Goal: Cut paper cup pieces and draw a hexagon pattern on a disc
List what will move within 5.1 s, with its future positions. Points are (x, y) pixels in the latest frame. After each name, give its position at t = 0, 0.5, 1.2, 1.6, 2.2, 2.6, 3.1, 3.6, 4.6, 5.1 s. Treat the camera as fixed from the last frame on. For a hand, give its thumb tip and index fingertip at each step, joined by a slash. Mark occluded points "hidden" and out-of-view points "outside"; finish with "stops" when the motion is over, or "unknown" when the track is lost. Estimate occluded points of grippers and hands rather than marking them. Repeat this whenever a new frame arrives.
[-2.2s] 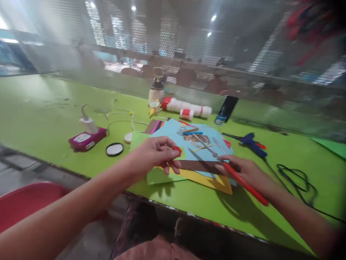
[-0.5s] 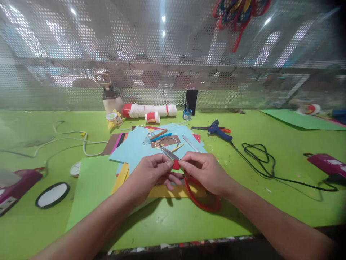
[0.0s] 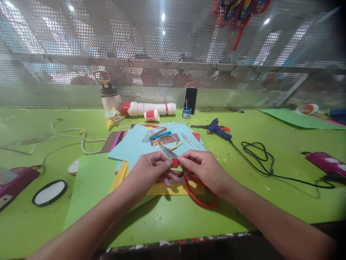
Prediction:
small red paper hexagon: (175, 163) (175, 163) (170, 191) (170, 204) (171, 208) (172, 207) (172, 209) stops
left hand: (182, 161)/(172, 167) (179, 161)/(171, 167) (163, 151)/(161, 155) (160, 216)/(161, 214) (176, 244)/(174, 217) (176, 245)/(175, 213) stops
right hand: (178, 160)/(179, 167) (179, 165)/(179, 169) (173, 191)/(179, 198) (174, 208)/(180, 215) (183, 205)/(184, 209) (184, 174)/(185, 177) (184, 207)/(183, 209) (185, 209)/(183, 215) (187, 213)/(183, 218) (185, 215)/(181, 218)

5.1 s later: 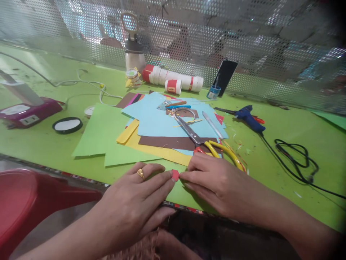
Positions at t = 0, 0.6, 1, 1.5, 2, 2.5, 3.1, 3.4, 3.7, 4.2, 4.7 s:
white pen: (212, 126) (212, 126) (212, 126) (212, 126) (211, 124) (258, 97) (203, 144) (200, 147) (198, 149) stops
left hand: (172, 205)/(179, 179) (163, 194)/(174, 175) (169, 200)/(177, 182) unknown
right hand: (188, 182)/(182, 185) (188, 182)/(184, 186) (190, 182)/(189, 189) (188, 185)/(192, 190) (222, 120)/(211, 121) (240, 105)/(240, 106) (189, 144)/(188, 157) (184, 150)/(184, 162) (181, 152)/(183, 165) stops

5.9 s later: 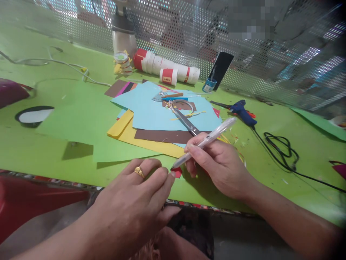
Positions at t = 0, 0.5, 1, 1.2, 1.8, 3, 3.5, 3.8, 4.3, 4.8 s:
white pen: (204, 143) (205, 143) (207, 142) (206, 142) (207, 142) (211, 141) (210, 143) (209, 144) (212, 143) (215, 142)
right hand: (188, 144)/(188, 159) (188, 146)/(189, 160) (189, 144)/(189, 158) (190, 144)/(190, 159) (190, 145)/(191, 163) (195, 145)/(195, 165) (192, 145)/(192, 160) (193, 146)/(193, 161) (194, 146)/(194, 161) (197, 146)/(197, 161)

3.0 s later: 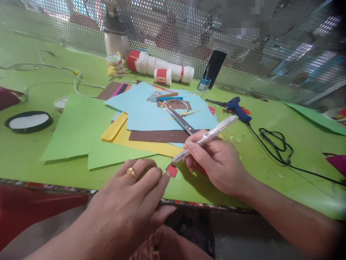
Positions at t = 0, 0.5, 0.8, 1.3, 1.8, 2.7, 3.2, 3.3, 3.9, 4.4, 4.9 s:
white pen: (204, 139) (203, 141) (202, 142) (205, 141) (208, 140) (210, 141) (210, 142) (210, 143) stops
left hand: (172, 200)/(172, 177) (170, 202)/(172, 178) (171, 201)/(172, 177) (171, 200)/(172, 178) (171, 203)/(172, 178) (173, 205)/(174, 176) (171, 203)/(176, 178) (171, 203)/(176, 179) (171, 202)/(179, 181) stops
right hand: (188, 144)/(189, 164) (185, 144)/(186, 159) (186, 145)/(187, 160) (187, 145)/(188, 159) (190, 145)/(191, 159) (192, 145)/(194, 162) (192, 147)/(193, 163) (192, 148)/(193, 161) (192, 152)/(194, 163) (192, 153)/(194, 166) (194, 152)/(196, 168)

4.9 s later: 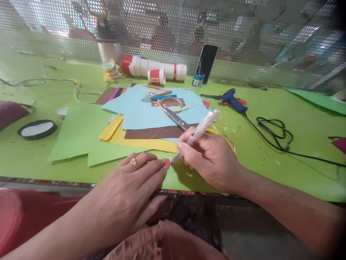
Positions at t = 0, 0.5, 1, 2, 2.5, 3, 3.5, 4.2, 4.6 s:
white pen: (196, 136) (194, 136) (192, 138) (195, 134) (198, 131) (200, 147) (196, 148) (195, 147) (197, 145)
left hand: (163, 191)/(172, 171) (163, 193)/(171, 171) (162, 193)/(171, 171) (161, 191)/(172, 169) (156, 188)/(169, 162) (141, 175)/(167, 155) (144, 175)/(164, 169) (144, 174)/(163, 168) (147, 172)/(165, 167)
right hand: (180, 143)/(184, 158) (179, 142)/(185, 159) (178, 144)/(185, 164) (180, 139)/(185, 154) (183, 133)/(187, 149) (177, 158)/(179, 167) (174, 158)/(175, 167) (176, 157)/(178, 169) (177, 153)/(179, 167)

